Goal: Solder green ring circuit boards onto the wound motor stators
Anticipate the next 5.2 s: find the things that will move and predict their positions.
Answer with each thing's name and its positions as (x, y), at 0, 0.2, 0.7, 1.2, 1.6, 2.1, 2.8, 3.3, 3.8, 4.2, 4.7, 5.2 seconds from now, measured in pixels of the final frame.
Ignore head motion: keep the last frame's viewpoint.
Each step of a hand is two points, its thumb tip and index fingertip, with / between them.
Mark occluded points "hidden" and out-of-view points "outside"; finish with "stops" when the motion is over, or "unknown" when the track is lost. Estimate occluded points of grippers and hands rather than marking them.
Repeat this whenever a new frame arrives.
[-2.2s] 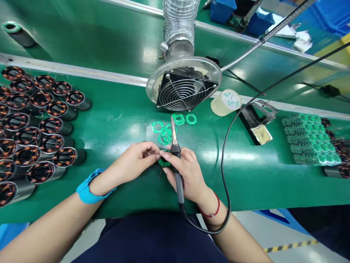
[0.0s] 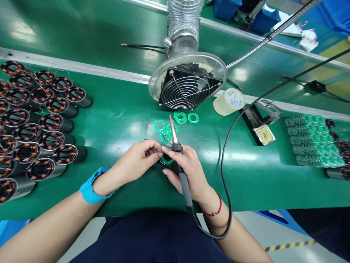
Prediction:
soldering iron: (181, 169) (183, 170) (211, 182) (185, 167) (184, 164) (183, 160) (192, 178) (201, 193) (203, 173) (202, 178) (188, 170) (205, 173)
motor stator with green ring board: (166, 158) (166, 157) (166, 157) (167, 157) (167, 157) (166, 157) (166, 168) (165, 175) (168, 166) (170, 168) (167, 168) (166, 171)
left hand: (163, 152)/(162, 157) (158, 152)/(158, 156) (154, 151)/(155, 154) (155, 151)/(155, 154) (161, 152)/(162, 151) (163, 155)/(164, 153) (171, 169)/(174, 159) (170, 175)/(174, 164) (158, 169)/(166, 161) (170, 168)/(170, 155) (169, 162)/(174, 161) (172, 166)/(172, 176)
right hand: (165, 167)/(162, 150) (172, 163)/(165, 152) (196, 177)/(183, 167) (170, 165)/(168, 145) (167, 167)/(168, 144) (166, 162)/(172, 142) (169, 177)/(180, 158) (181, 172)/(177, 173) (180, 169)/(185, 153) (175, 176)/(188, 153) (162, 178)/(174, 160) (180, 163)/(187, 155)

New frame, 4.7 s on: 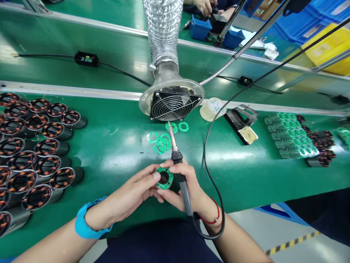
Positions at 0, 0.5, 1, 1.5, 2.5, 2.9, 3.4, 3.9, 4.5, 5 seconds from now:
soldering iron: (181, 178) (195, 179) (185, 169) (186, 169) (178, 167) (216, 159) (228, 141) (238, 147) (176, 160) (181, 158)
motor stator with green ring board: (163, 179) (162, 182) (155, 167) (157, 170) (153, 179) (136, 143) (128, 80) (105, 74) stops
wound motor stator: (66, 178) (66, 178) (66, 178) (66, 178) (66, 178) (66, 178) (65, 176) (63, 175) (136, 165) (141, 164)
left hand: (163, 173)/(169, 171) (166, 177)/(168, 186) (144, 171)/(160, 154) (156, 170)/(156, 157) (155, 175)/(163, 167) (137, 139)/(133, 135) (130, 73)/(126, 77) (66, 157)/(67, 160) (134, 174)/(136, 164) (146, 171)/(147, 156)
right hand: (159, 189)/(168, 171) (174, 173)/(177, 166) (166, 171)/(167, 156) (166, 170)/(169, 153) (161, 174)/(161, 156) (199, 153)/(199, 142) (219, 132)/(218, 124) (226, 141)/(225, 129) (167, 163)/(167, 153) (176, 164)/(169, 153)

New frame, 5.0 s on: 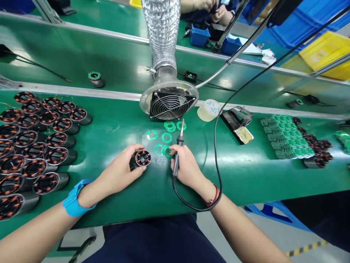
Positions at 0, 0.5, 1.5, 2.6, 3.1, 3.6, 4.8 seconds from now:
soldering iron: (178, 153) (178, 158) (205, 183) (199, 192) (199, 189) (192, 184) (177, 167)
wound motor stator: (141, 159) (149, 160) (158, 158) (159, 159) (159, 159) (159, 160) (155, 164)
green ring circuit board: (167, 152) (170, 159) (170, 161) (170, 161) (170, 161) (170, 161) (163, 159)
left hand: (144, 164)/(146, 151) (150, 165)/(157, 153) (157, 163)/(164, 153) (156, 163)/(166, 157) (155, 163)/(166, 157) (156, 164)/(165, 159) (154, 170)/(156, 159)
right hand: (174, 159)/(167, 149) (171, 164)/(166, 149) (189, 176)/(190, 175) (186, 184)/(187, 182) (186, 183)/(188, 178) (180, 176)/(176, 167) (162, 162)/(164, 149)

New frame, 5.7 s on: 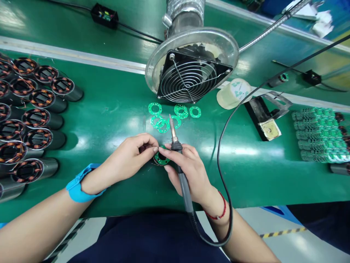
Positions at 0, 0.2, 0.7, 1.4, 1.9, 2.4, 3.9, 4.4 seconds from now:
soldering iron: (182, 174) (195, 171) (212, 180) (178, 163) (177, 169) (207, 173) (179, 163) (191, 169)
right hand: (168, 163)/(159, 151) (177, 160)/(174, 143) (197, 174)/(186, 164) (165, 161)/(159, 141) (163, 164)/(158, 147) (189, 168)/(185, 150) (160, 164)/(161, 142) (176, 163)/(171, 149)

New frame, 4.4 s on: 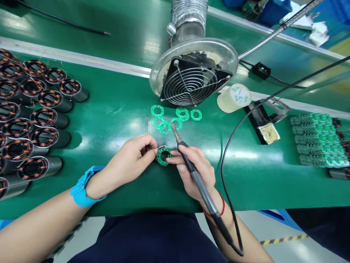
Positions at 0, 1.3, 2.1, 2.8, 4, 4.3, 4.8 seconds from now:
soldering iron: (192, 169) (179, 161) (190, 166) (206, 175) (187, 170) (195, 155) (190, 171)
wound motor stator: (164, 156) (164, 156) (169, 160) (167, 166) (160, 152) (161, 157) (164, 162)
green ring circuit board: (164, 156) (165, 155) (169, 159) (167, 165) (162, 160) (164, 169) (164, 161)
left hand: (155, 149)/(155, 155) (157, 149)/(160, 149) (167, 157)/(173, 145) (173, 168)/(173, 154) (154, 159)/(163, 143) (153, 161)/(159, 151) (168, 160)/(169, 149)
right hand: (178, 164)/(174, 149) (162, 164)/(165, 145) (168, 166)/(188, 148) (182, 163)/(187, 154) (178, 158)/(171, 157) (174, 161)/(178, 143) (165, 175)/(175, 148)

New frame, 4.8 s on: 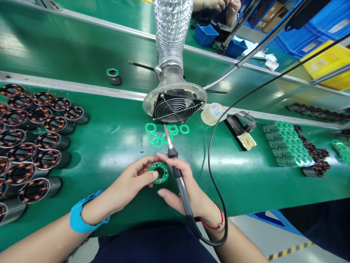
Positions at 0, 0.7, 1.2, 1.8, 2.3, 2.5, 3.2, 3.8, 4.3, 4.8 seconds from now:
soldering iron: (179, 179) (183, 179) (184, 176) (191, 170) (175, 175) (183, 165) (219, 170) (241, 161) (231, 165) (226, 165)
wound motor stator: (158, 173) (156, 171) (156, 167) (158, 173) (152, 171) (151, 170) (137, 146) (116, 73) (103, 74) (103, 74)
green ring circuit board: (158, 172) (156, 171) (158, 175) (159, 172) (155, 175) (155, 174) (137, 145) (116, 100) (102, 70) (102, 70)
loose pile of green ring circuit boards: (157, 139) (157, 139) (157, 139) (157, 139) (157, 139) (157, 139) (157, 139) (157, 139) (169, 130) (178, 141)
left hand: (161, 171)/(162, 162) (162, 169)/(167, 171) (149, 170)/(159, 148) (160, 170)/(160, 164) (153, 173)/(155, 161) (152, 172)/(155, 161) (139, 140)/(133, 137) (125, 75)/(122, 75) (183, 152)/(181, 133) (108, 122)/(99, 117)
right hand: (159, 185)/(165, 160) (161, 179)/(166, 161) (169, 169)/(169, 162) (169, 170)/(174, 153) (167, 169)/(162, 161) (165, 168)/(166, 152) (200, 159)/(207, 150) (229, 155)/(229, 147) (218, 156)/(217, 147) (214, 158)/(213, 150)

